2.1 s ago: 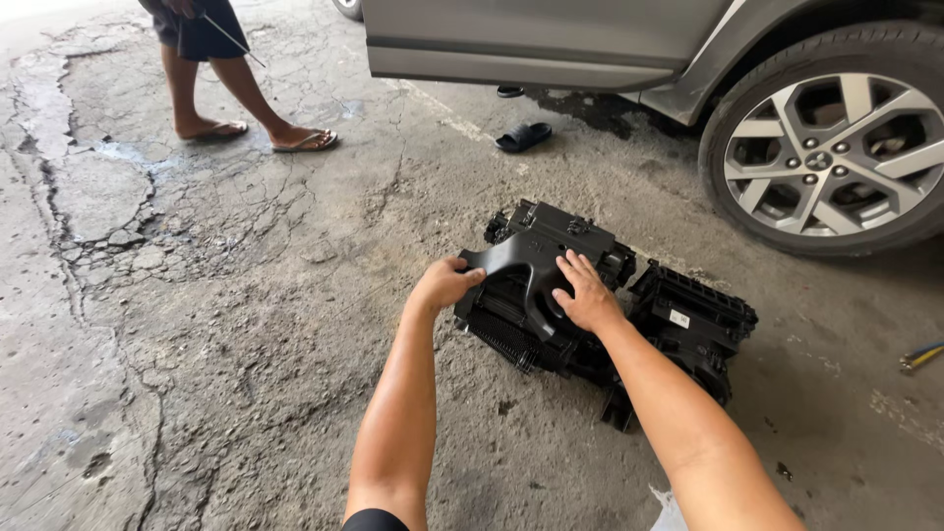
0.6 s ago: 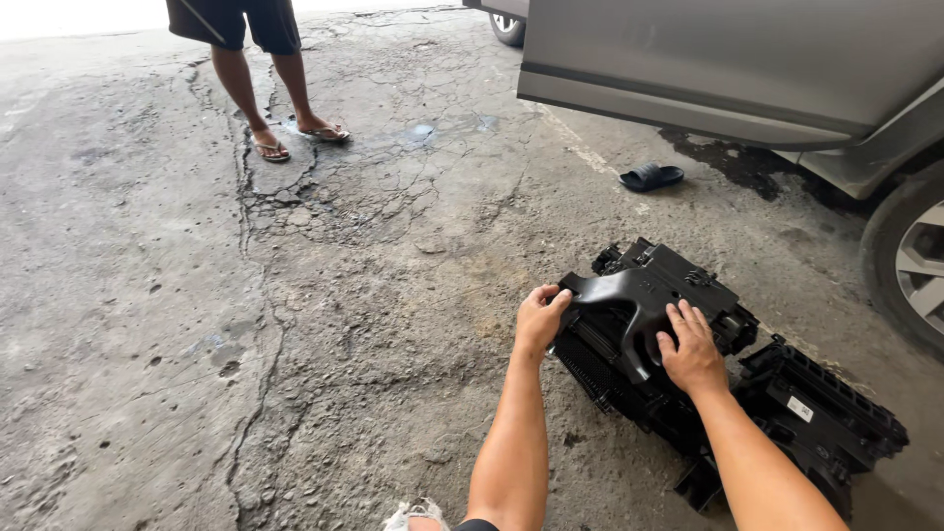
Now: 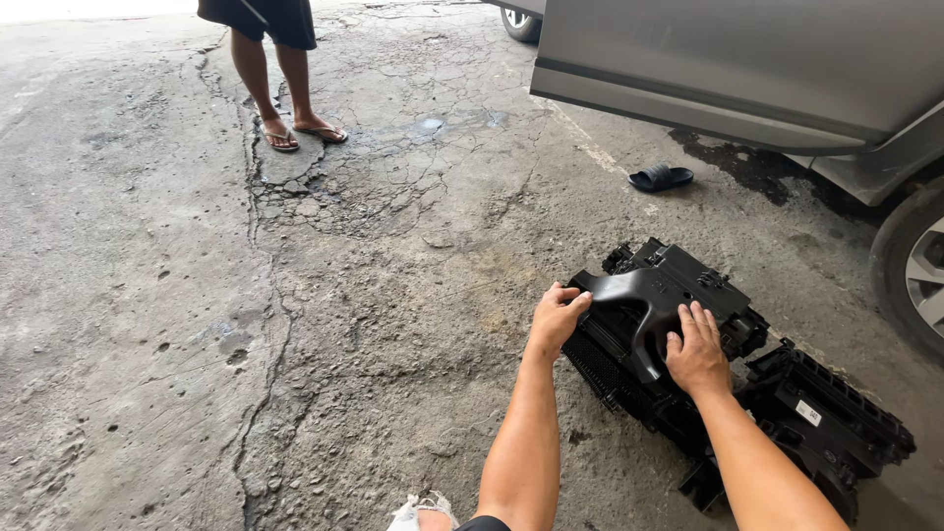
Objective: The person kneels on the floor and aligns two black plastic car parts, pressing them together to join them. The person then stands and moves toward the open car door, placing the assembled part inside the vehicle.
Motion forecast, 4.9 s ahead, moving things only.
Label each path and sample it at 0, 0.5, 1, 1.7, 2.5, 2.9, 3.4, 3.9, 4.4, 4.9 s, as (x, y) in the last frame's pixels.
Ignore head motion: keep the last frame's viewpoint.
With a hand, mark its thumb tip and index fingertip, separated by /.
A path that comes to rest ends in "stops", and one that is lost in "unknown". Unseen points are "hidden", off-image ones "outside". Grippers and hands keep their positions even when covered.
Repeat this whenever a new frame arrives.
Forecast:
left hand: (598, 284)/(586, 280) (598, 279)/(584, 272) (585, 272)/(575, 268) (595, 276)/(581, 269) (590, 279)/(580, 271) (591, 273)/(582, 263) (582, 277)/(573, 266) (587, 275)/(576, 266) (620, 289)/(607, 278) (658, 334)/(639, 314)
right hand: (667, 326)/(683, 294) (674, 325)/(690, 293) (681, 329)/(691, 333) (682, 327)/(693, 334) (683, 324)/(697, 335) (679, 317)/(696, 329) (673, 310)/(689, 325) stops

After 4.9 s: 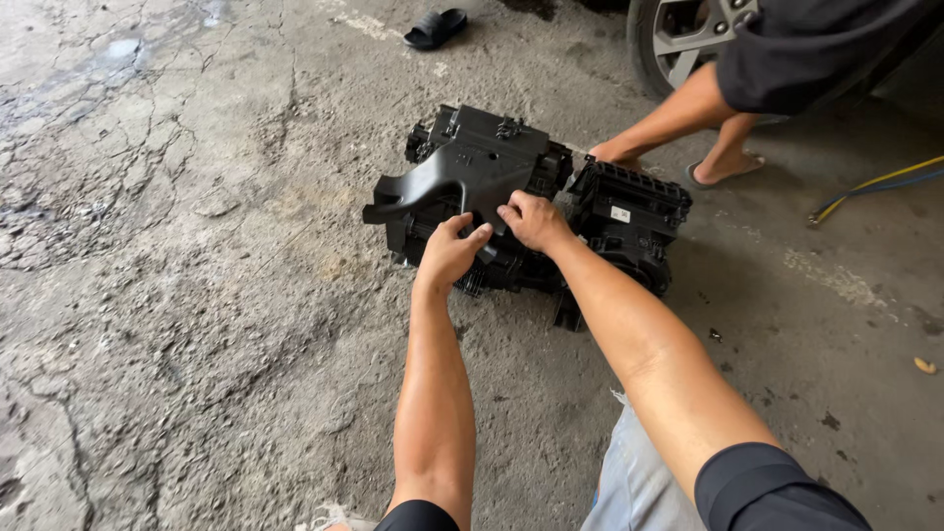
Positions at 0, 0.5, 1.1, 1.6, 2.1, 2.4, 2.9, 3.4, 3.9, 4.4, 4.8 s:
left hand: (488, 228)/(468, 215) (494, 234)/(475, 217) (493, 237)/(476, 224) (491, 235)/(474, 223) (487, 232)/(473, 222) (472, 230)/(465, 225) (447, 235)/(446, 236) (446, 237)/(446, 238) (450, 237)/(450, 240) (461, 234)/(465, 234) (475, 223)/(477, 227)
right hand: (495, 206)/(510, 208) (490, 211)/(506, 214) (495, 217)/(509, 217) (498, 219)/(512, 220) (498, 219)/(512, 220) (496, 218)/(510, 218) (488, 228)/(506, 231) (488, 230)/(508, 233) (491, 228)/(511, 231) (492, 228)/(507, 226) (499, 223)/(513, 219)

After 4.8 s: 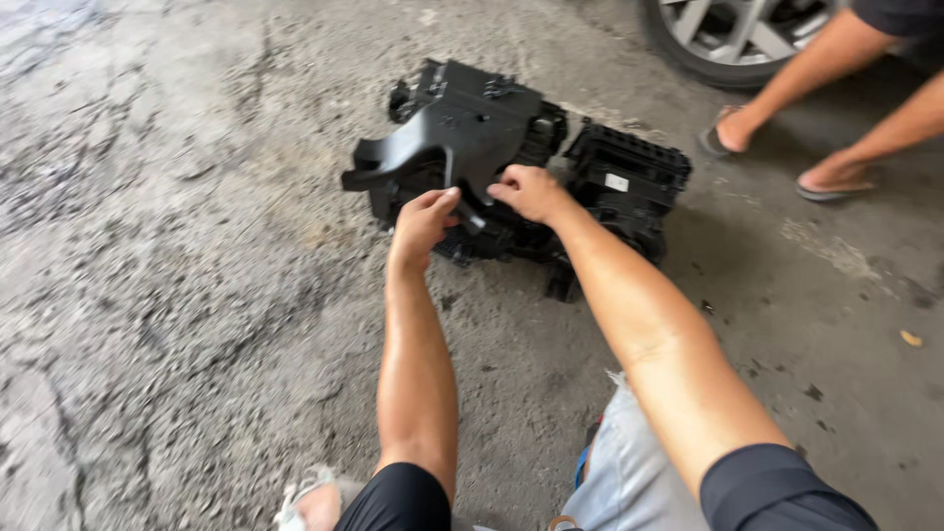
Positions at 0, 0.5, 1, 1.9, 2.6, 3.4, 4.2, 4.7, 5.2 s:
left hand: (456, 188)/(459, 191) (443, 180)/(447, 179) (447, 183)/(448, 180) (446, 191)/(438, 179) (446, 190)/(442, 180) (458, 198)/(427, 167) (453, 196)/(442, 179) (470, 204)/(436, 170) (470, 206)/(433, 170)
right hand: (482, 187)/(497, 183) (480, 191)/(497, 191) (479, 192)/(497, 191) (479, 192)/(496, 194) (478, 193)/(496, 194) (451, 178)/(446, 143) (487, 187)/(489, 149) (485, 176)/(483, 143) (489, 176)/(486, 142)

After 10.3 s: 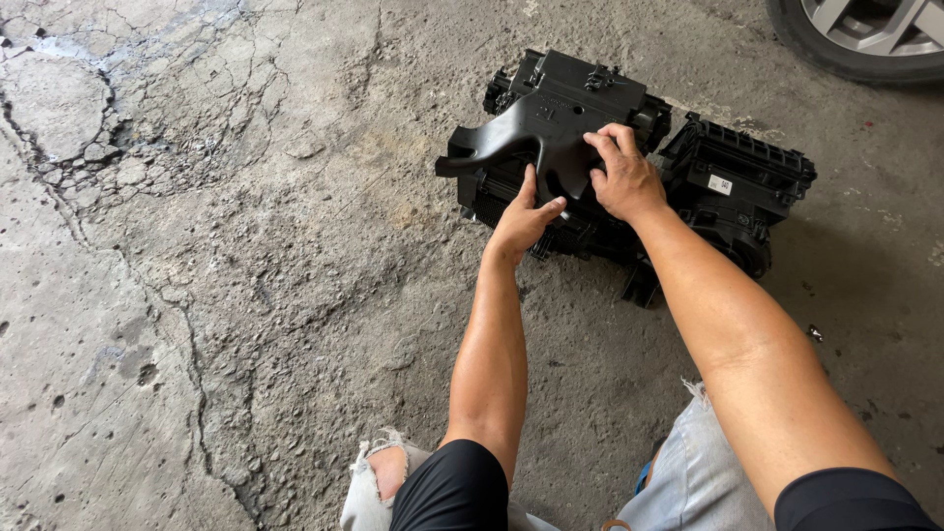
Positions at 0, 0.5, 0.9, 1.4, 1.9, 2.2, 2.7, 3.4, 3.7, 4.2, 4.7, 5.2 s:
left hand: (568, 198)/(529, 163) (566, 193)/(537, 161) (555, 166)/(517, 143) (582, 174)/(535, 143) (580, 180)/(535, 144) stops
right hand: (591, 173)/(586, 133) (589, 172)/(587, 130) (726, 154)/(756, 137) (757, 167)/(774, 133) (745, 167)/(749, 135) (729, 169)/(747, 143) (727, 150)/(743, 136) (722, 167)/(741, 138) (722, 166)/(742, 136) (759, 127)/(770, 118) (764, 130)/(761, 121) (765, 145)/(752, 137)

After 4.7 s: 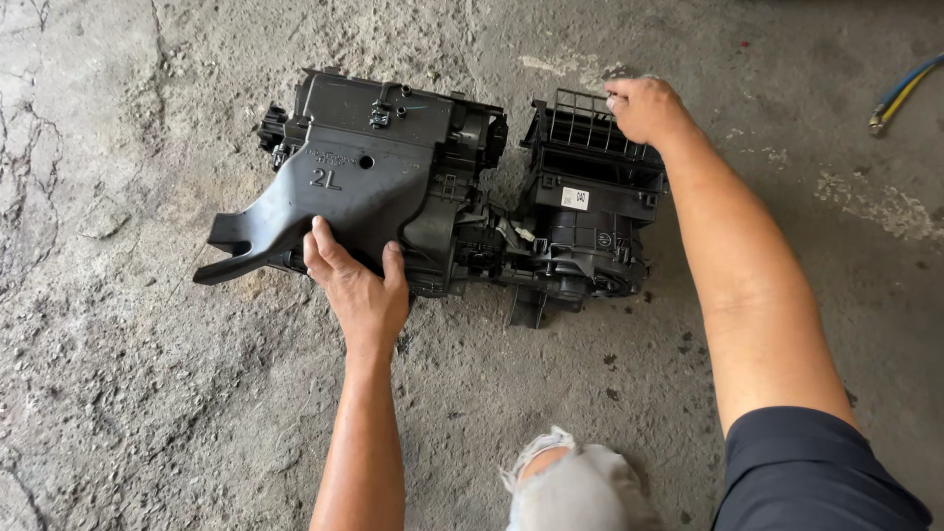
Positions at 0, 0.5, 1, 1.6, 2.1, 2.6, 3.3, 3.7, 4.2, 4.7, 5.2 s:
black plastic car HVAC housing assembly: (450, 196) (454, 187) (458, 184) (452, 192) (432, 245) (430, 278) (428, 306) (428, 305) (430, 300) (432, 299) (433, 311)
left hand: (391, 247)/(310, 217) (395, 244)/(316, 213) (399, 240)/(320, 209) (391, 248)/(310, 224) (348, 342)/(266, 343) (344, 375)/(266, 382) (342, 405)/(271, 422) (342, 406)/(268, 425) (340, 403)/(267, 420) (341, 405)/(271, 418) (210, 334)/(196, 328)
right hand: (609, 100)/(606, 86) (618, 111)/(604, 102) (617, 115)/(603, 112) (595, 94)/(615, 121) (612, 80)/(604, 111) (631, 159)/(614, 163) (597, 231)/(591, 226) (597, 249)/(589, 229) (590, 226)/(594, 214) (590, 219)/(590, 209) (586, 223)/(589, 208)

